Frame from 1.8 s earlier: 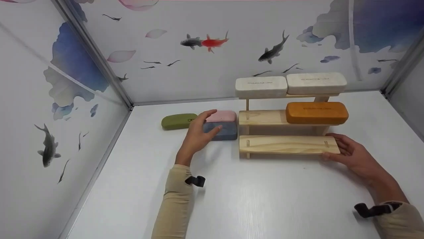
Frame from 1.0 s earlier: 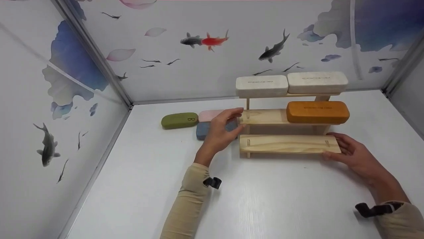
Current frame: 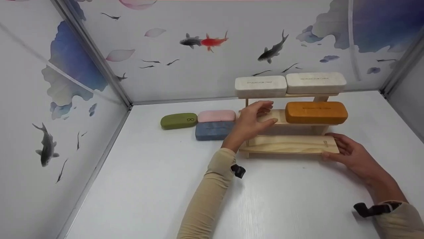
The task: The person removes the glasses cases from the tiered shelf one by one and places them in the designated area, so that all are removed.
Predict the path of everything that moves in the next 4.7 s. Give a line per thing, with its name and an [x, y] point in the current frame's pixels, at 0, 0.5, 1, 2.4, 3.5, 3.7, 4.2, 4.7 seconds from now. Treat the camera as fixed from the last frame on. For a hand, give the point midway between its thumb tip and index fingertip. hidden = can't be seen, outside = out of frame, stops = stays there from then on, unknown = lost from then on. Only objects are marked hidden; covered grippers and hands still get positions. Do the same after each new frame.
orange glasses case: [316, 112] [316, 112] [316, 112] [310, 116] [293, 122] [290, 123] [273, 125] [250, 124]
left hand: [277, 112] [287, 114] [292, 112] [291, 118] [275, 123] [273, 125] [257, 125] [235, 125]

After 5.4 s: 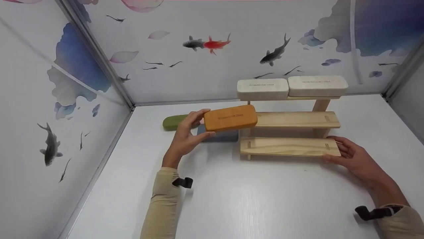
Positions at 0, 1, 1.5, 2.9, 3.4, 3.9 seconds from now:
orange glasses case: [231, 118] [211, 123] [197, 126] [173, 136] [172, 140] [175, 137]
left hand: [216, 123] [198, 128] [186, 131] [163, 141] [161, 143] [163, 139]

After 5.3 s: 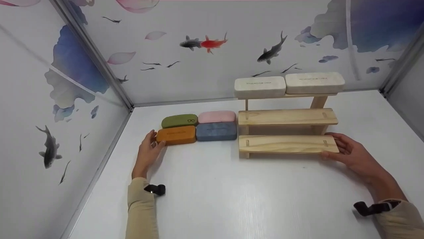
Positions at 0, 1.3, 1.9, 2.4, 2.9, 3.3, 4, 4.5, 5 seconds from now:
white glasses case: [260, 87] [260, 87] [260, 87] [260, 87] [260, 87] [260, 87] [259, 90] [257, 93] [253, 97]
left hand: [163, 136] [202, 111] [227, 101] [240, 92] [244, 88] [244, 88] [243, 93] [242, 97] [238, 101]

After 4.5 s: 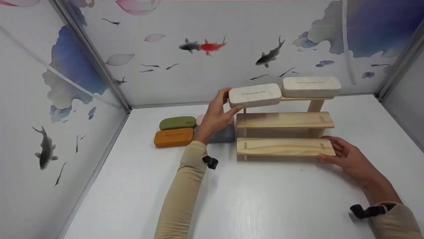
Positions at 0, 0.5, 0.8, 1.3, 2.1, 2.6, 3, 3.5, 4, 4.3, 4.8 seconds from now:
white glasses case: [255, 96] [251, 100] [244, 106] [230, 121] [210, 136] [211, 147] [214, 149] stops
left hand: [241, 99] [237, 104] [230, 110] [215, 125] [197, 138] [199, 146] [202, 150] [202, 154] [203, 152] [203, 152] [204, 148]

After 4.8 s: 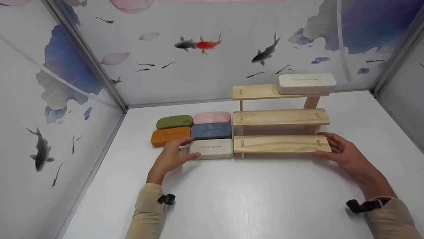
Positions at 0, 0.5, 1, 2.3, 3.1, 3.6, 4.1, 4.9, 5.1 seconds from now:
white glasses case: [306, 84] [306, 84] [306, 84] [306, 84] [307, 83] [306, 84] [304, 85] [294, 96] [286, 99]
left hand: [201, 146] [215, 131] [241, 108] [286, 88] [287, 82] [288, 86] [287, 88] [275, 96] [267, 99]

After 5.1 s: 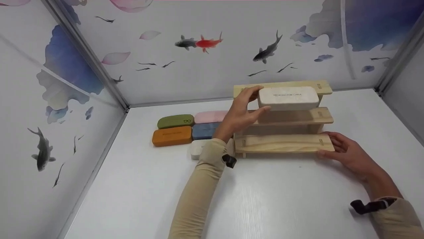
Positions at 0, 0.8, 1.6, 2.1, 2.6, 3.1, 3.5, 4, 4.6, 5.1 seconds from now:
white glasses case: [288, 98] [254, 109] [226, 120] [206, 128] [193, 136] [179, 144] [169, 147] [165, 154] [168, 154] [170, 152]
left hand: [269, 98] [236, 111] [209, 122] [192, 130] [179, 137] [166, 145] [156, 149] [153, 156] [155, 157] [158, 155]

